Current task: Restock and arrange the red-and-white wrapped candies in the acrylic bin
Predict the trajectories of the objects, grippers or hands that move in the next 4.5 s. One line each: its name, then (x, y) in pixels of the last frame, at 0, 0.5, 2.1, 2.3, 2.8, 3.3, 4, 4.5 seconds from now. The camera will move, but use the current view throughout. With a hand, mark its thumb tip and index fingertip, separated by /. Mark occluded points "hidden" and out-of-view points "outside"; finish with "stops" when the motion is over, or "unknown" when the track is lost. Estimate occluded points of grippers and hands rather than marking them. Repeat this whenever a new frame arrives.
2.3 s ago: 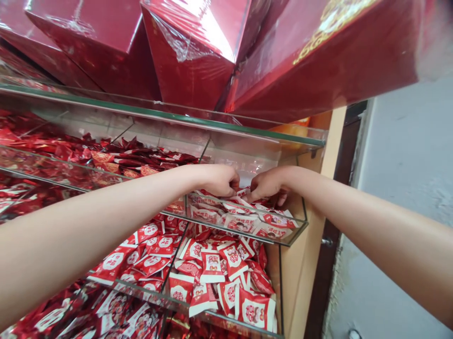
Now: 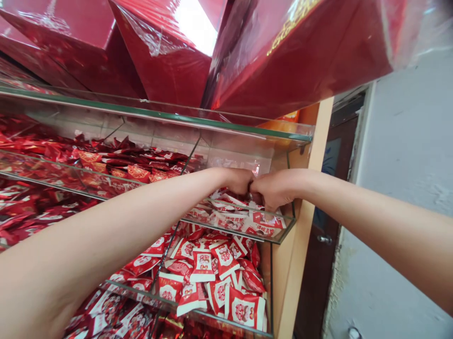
right hand: (270, 213)/(264, 209) (236, 191)/(231, 186) unknown

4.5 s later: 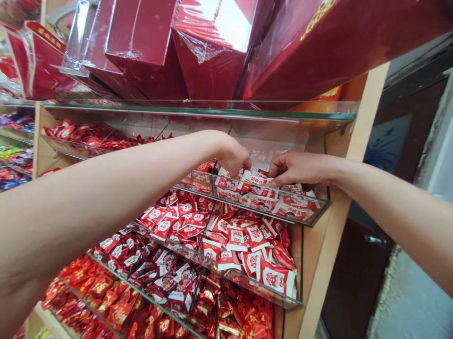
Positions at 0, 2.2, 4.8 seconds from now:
left hand: (235, 178)/(243, 181) (269, 182)/(274, 182) unknown
right hand: (271, 187)/(270, 183) (290, 184)/(284, 183) unknown

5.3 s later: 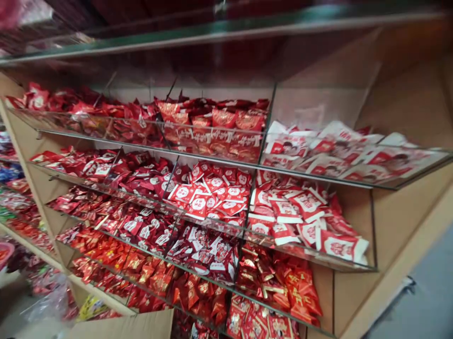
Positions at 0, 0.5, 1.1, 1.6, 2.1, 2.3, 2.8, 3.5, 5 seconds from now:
handful of red-and-white candies: hidden (283, 285) (305, 244) (286, 124) (310, 80) (315, 79) (330, 80) (306, 77) (318, 68)
red-and-white wrapped candy: hidden (308, 282) (354, 255) hidden hidden hidden hidden hidden hidden

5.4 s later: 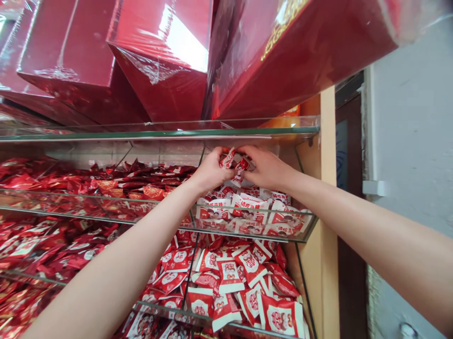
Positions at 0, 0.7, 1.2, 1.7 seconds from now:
handful of red-and-white candies: (231, 163) (225, 158) (232, 166) (227, 183)
left hand: (237, 173)/(234, 155) (236, 164)/(225, 154) (233, 174)/(231, 169) (223, 183)/(231, 176)
right hand: (243, 170)/(235, 153) (252, 179)/(248, 165) (253, 184)/(248, 186) (248, 186)/(246, 186)

